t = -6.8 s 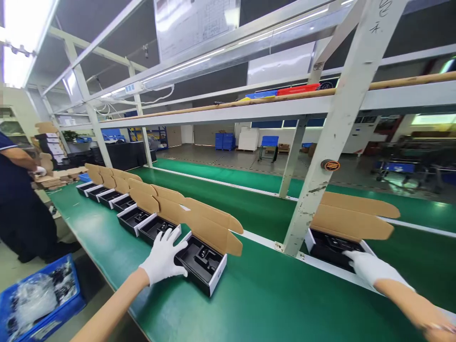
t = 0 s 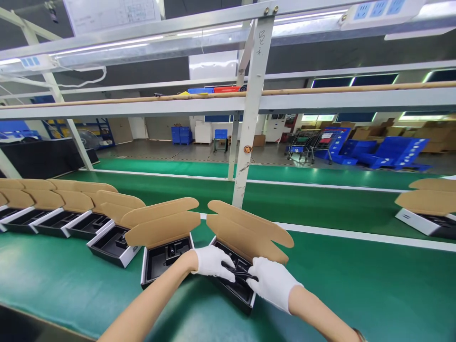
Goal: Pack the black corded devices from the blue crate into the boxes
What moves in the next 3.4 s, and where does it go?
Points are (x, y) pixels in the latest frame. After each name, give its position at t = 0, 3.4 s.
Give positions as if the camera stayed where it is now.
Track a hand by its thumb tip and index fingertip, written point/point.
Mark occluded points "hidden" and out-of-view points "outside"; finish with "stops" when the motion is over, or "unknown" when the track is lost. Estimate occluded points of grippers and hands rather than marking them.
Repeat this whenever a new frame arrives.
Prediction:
black corded device: (241, 271) (356, 218)
open cardboard box with black tray: (239, 261) (363, 211)
left hand: (237, 282)/(233, 272) (287, 331)/(295, 322)
right hand: (250, 276)/(253, 279) outside

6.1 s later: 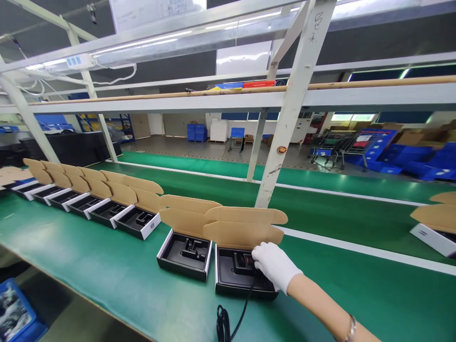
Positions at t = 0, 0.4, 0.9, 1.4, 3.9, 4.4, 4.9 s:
black corded device: (249, 262) (250, 279) (257, 269) (264, 273) (402, 239) (402, 239) hidden
black corded device: hidden hidden hidden hidden hidden outside (245, 323)
right hand: (258, 259)/(258, 261) (241, 295)/(236, 289) (258, 265)/(250, 264) (264, 279)/(271, 280) unknown

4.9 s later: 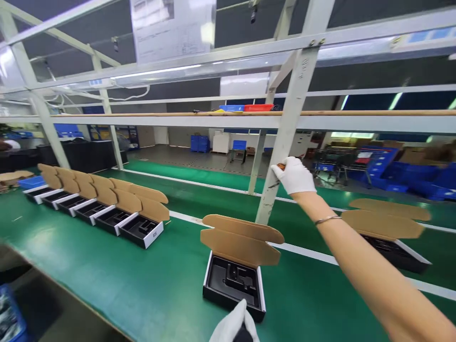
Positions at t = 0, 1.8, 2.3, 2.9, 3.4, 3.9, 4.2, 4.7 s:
black corded device: (243, 335) outside (244, 274) (243, 288) (241, 282) (239, 280) (233, 283) (232, 286)
right hand: (272, 164)/(280, 162) outside (254, 276)/(249, 267) (240, 299)/(235, 292) (249, 277)/(244, 274) (250, 284)/(254, 290) (238, 294)/(246, 293) (240, 307)/(245, 308)

